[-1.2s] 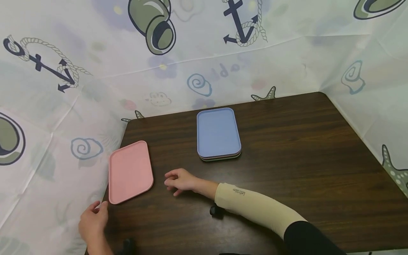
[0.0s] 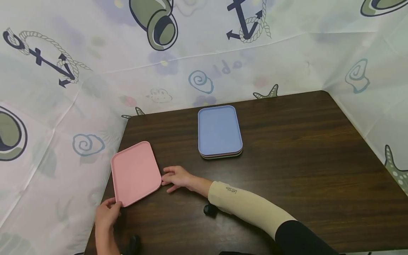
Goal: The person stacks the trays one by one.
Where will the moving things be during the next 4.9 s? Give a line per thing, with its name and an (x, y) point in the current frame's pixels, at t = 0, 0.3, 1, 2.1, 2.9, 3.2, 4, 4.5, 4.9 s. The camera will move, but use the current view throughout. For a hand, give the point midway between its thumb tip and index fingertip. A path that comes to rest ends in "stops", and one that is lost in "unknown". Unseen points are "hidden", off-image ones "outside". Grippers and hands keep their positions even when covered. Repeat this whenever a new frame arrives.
pink tray: (136, 174) (139, 175) (141, 166) (203, 154) (221, 161) (221, 158) (220, 146) (219, 138) (218, 134)
left hand: (113, 201) (118, 201) (126, 194) (178, 181) (195, 183) (195, 180) (195, 167) (194, 159) (194, 155)
right hand: (158, 175) (158, 173) (163, 166) (225, 168) (243, 176) (242, 172) (240, 159) (238, 151) (236, 146)

